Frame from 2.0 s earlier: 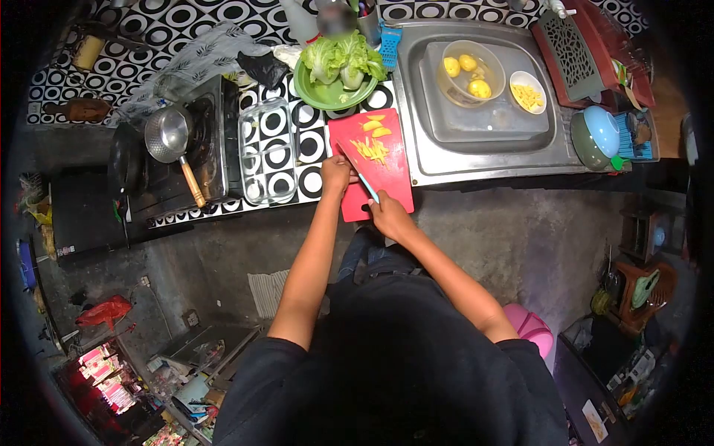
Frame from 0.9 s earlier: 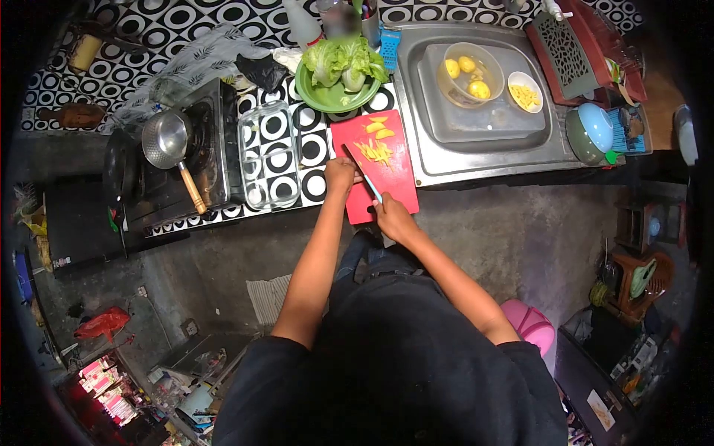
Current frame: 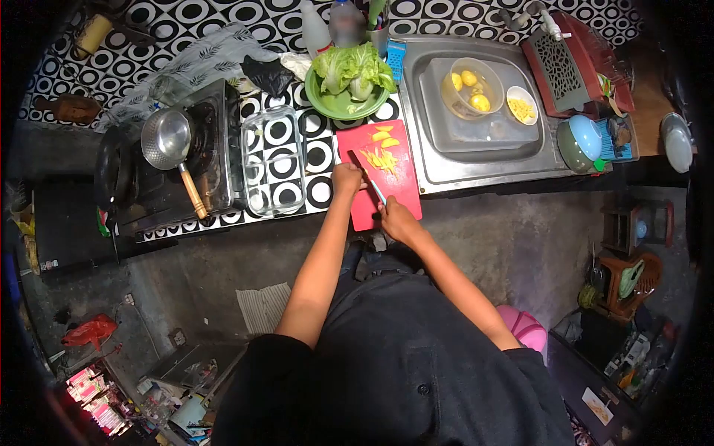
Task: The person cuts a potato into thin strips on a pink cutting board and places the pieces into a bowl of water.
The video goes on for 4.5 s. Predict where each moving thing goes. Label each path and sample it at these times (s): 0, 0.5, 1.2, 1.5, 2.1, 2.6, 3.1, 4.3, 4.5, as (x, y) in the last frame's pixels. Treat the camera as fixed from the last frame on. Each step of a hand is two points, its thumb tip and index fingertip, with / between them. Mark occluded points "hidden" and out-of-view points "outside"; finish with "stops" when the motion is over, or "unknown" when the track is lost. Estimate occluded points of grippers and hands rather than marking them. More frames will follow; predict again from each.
kitchen knife with light blue handle: (369, 181) (372, 178) (372, 177) (370, 177) (370, 179) (368, 178) (369, 179) (380, 182) (388, 186)
left hand: (360, 170)/(361, 169) (361, 168)/(361, 169) (361, 169)/(362, 170) (359, 170)/(361, 168) (358, 170)/(360, 170) (358, 170)/(360, 170) (362, 168)/(363, 169) (373, 195)/(377, 181) (390, 208)/(392, 186)
right hand: (380, 205)/(388, 208) (382, 202)/(391, 204) (382, 201)/(392, 203) (380, 201)/(391, 204) (381, 205)/(389, 207) (380, 205)/(387, 206) (380, 206)/(388, 208) (407, 209)/(409, 199) (421, 208)/(421, 200)

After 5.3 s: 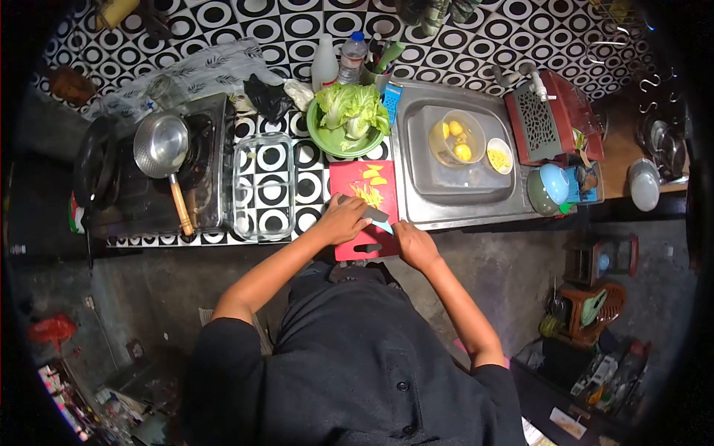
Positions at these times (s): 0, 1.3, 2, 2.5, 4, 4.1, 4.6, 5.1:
kitchen knife with light blue handle: (371, 214) (418, 194) (419, 204) (388, 218) (360, 230) (356, 229) (356, 223) (361, 209)
yellow potato slice: (375, 167) hidden hidden (332, 211) (326, 217) (325, 217) (324, 213) (328, 210)
left hand: (368, 221)/(367, 206) (381, 165)/(377, 162) (384, 168)/(381, 165) (328, 206)/(327, 202) (322, 214)/(318, 211) (322, 214)/(318, 211) (317, 211)/(312, 207) (323, 205)/(319, 203)
right hand: (402, 239)/(399, 230) (435, 221)/(435, 217) (440, 228)/(439, 224) (411, 245)/(411, 238) (380, 253)/(377, 243) (376, 255)/(373, 244) (376, 247)/(376, 234) (389, 226)/(384, 216)

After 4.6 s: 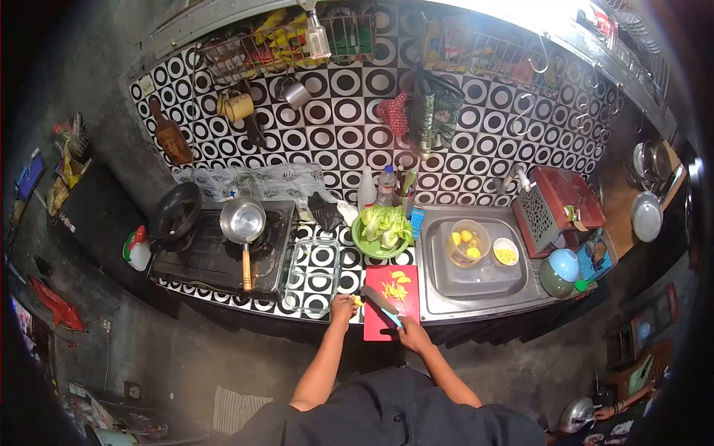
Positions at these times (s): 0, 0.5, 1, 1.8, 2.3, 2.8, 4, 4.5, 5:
kitchen knife with light blue handle: (383, 307) (387, 296) (392, 302) (397, 294) (407, 279) (422, 278) (386, 294) (388, 299) (396, 296)
yellow potato slice: (358, 301) (362, 298) (363, 299) (364, 296) (375, 288) (387, 287) (373, 275) (370, 277) (377, 293)
left hand: (353, 297)/(349, 295) (358, 292)/(355, 292) (359, 294)/(357, 294) (359, 293)/(356, 292) (372, 283)/(373, 282) (390, 280)/(388, 278) (370, 278)/(375, 271) (370, 277)/(373, 272) (376, 292)/(379, 287)
right hand: (398, 327)/(398, 317) (409, 309)/(406, 302) (417, 320)/(408, 307) (420, 307)/(412, 297) (429, 294)/(424, 286) (442, 292)/(438, 284) (398, 324)/(398, 311) stops

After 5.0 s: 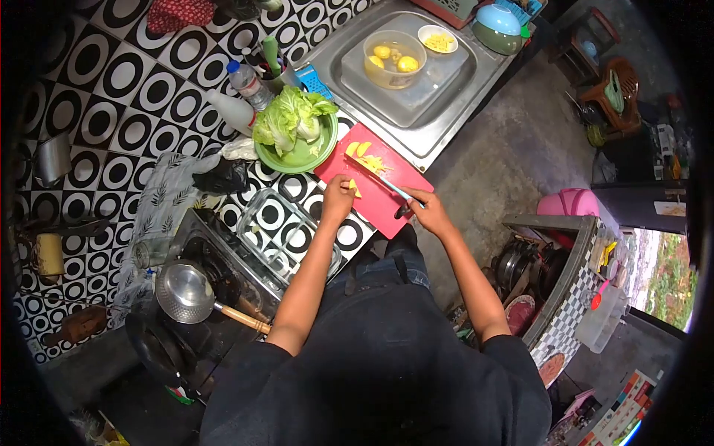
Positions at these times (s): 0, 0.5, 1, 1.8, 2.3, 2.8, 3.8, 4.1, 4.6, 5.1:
kitchen knife with light blue handle: (380, 178) (376, 199) (373, 204) (386, 196) (388, 189) (376, 203) (376, 202) (371, 199) (365, 197) (361, 199)
left hand: (352, 189)/(349, 180) (353, 191)/(349, 175) (354, 194)/(349, 178) (361, 190)/(366, 182) (373, 185)/(372, 176) (338, 182)/(340, 174) (350, 195)/(343, 178) (351, 192)/(343, 177) (352, 188)/(345, 176) (347, 187)/(343, 174)
right hand: (408, 203)/(399, 191) (397, 227)/(394, 212) (390, 231)/(388, 215) (410, 223)/(400, 206) (415, 214)/(402, 200) (405, 234)/(397, 216) (400, 234)/(396, 215) (395, 230)/(390, 210) (387, 224)/(382, 204) (378, 231)/(376, 211)

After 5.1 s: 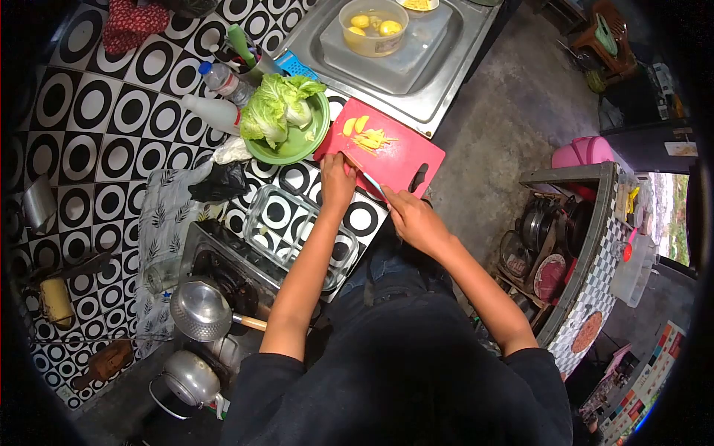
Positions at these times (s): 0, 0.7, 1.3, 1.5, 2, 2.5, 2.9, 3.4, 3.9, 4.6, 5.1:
right hand: (392, 209)/(386, 187) (391, 220)/(387, 195) (391, 221)/(388, 195) (390, 223)/(386, 198) (387, 222)/(383, 197) (386, 221)/(381, 195) (384, 218)/(380, 195) (381, 215)/(378, 193) (377, 213)/(377, 191) stops

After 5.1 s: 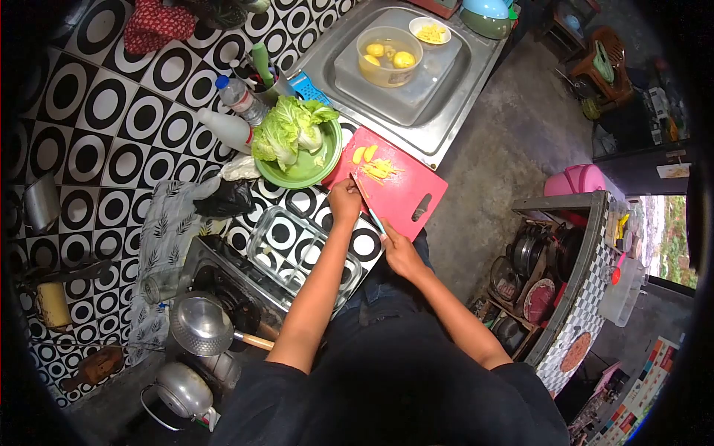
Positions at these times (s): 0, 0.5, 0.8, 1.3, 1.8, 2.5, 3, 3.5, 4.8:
kitchen knife with light blue handle: (369, 206) (369, 203) (369, 203) (371, 208) (374, 212) (374, 212) (372, 209) (368, 202) (390, 216)
right hand: (383, 236)/(382, 216) (384, 232)/(383, 215) (384, 233)/(383, 215) (386, 236)/(385, 218) (388, 239)/(388, 218) (387, 236)/(388, 215) (385, 233)/(384, 210) (382, 229)/(384, 209) (410, 240)/(406, 223)

